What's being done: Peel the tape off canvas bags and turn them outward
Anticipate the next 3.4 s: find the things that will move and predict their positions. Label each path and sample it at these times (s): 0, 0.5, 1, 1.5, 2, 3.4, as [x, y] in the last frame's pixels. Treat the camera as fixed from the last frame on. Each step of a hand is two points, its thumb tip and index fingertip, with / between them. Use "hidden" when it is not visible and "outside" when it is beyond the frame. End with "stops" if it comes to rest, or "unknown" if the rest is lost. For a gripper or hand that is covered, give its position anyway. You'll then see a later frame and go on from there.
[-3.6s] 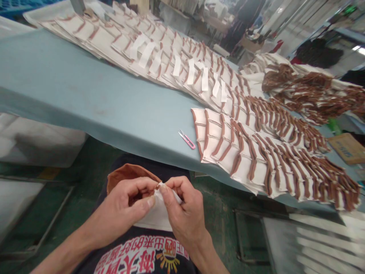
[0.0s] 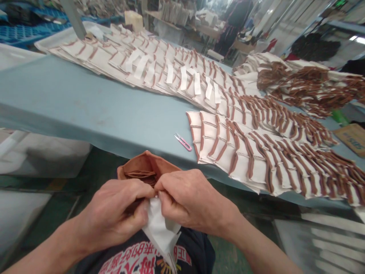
cream canvas bag with brown lining: [154, 198] [149, 208] [150, 214] [155, 208] [152, 208] [174, 221]
white tape strip: [160, 227] [162, 239] [164, 246] [167, 233] [165, 236] [206, 202]
left hand: [141, 197]/[151, 204] [143, 211]/[156, 210] [151, 209]/[145, 229] [155, 200]/[149, 219] [149, 200]/[139, 220] [153, 183]/[151, 213]
right hand: [163, 194]/[159, 202] [149, 211]/[167, 214] [160, 214]/[165, 223] [160, 196]/[172, 210] [162, 206]/[169, 214] [196, 172]/[197, 184]

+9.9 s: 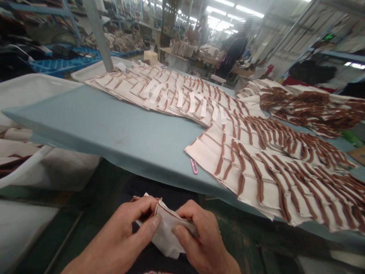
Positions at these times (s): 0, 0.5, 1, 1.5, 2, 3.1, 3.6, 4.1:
cream canvas bag with brown lining: [163, 227] [167, 213] [166, 222] [164, 222] [156, 223] [153, 210] [152, 215] [150, 224]
left hand: [158, 214]/[160, 230] [161, 207]/[162, 223] [163, 202]/[163, 223] [167, 208]/[157, 227] [163, 211]/[154, 231] unknown
right hand: [174, 222]/[174, 224] [160, 217]/[175, 210] [164, 205]/[173, 214] [168, 208]/[172, 218] [163, 217]/[161, 221] [154, 225]/[154, 215] unknown

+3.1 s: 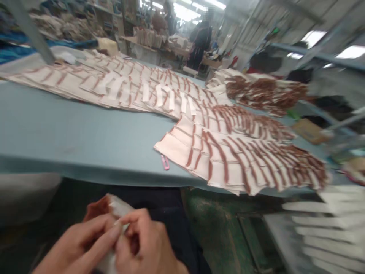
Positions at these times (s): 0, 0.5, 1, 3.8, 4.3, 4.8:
cream canvas bag with brown lining: [111, 225] [104, 233] [94, 247] hidden hidden [112, 212]
white tape strip: [192, 106] [192, 106] [192, 106] [191, 114] [194, 105] [132, 186]

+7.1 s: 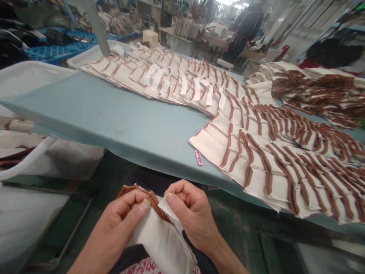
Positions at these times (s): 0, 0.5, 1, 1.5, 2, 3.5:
cream canvas bag with brown lining: [157, 232] [151, 225] [145, 225] [149, 220] [145, 225] [160, 214]
white tape strip: [169, 211] [173, 212] [167, 211] [167, 211] [161, 227] [171, 214]
left hand: [152, 198]/[149, 215] [153, 201]/[161, 210] [149, 201]/[155, 208] [155, 203]/[153, 211] [148, 216]/[143, 224] [159, 188]/[157, 204]
right hand: [162, 196]/[167, 202] [161, 202]/[159, 209] [158, 199]/[156, 205] [160, 198]/[155, 205] [152, 211]/[149, 217] [167, 192]/[170, 193]

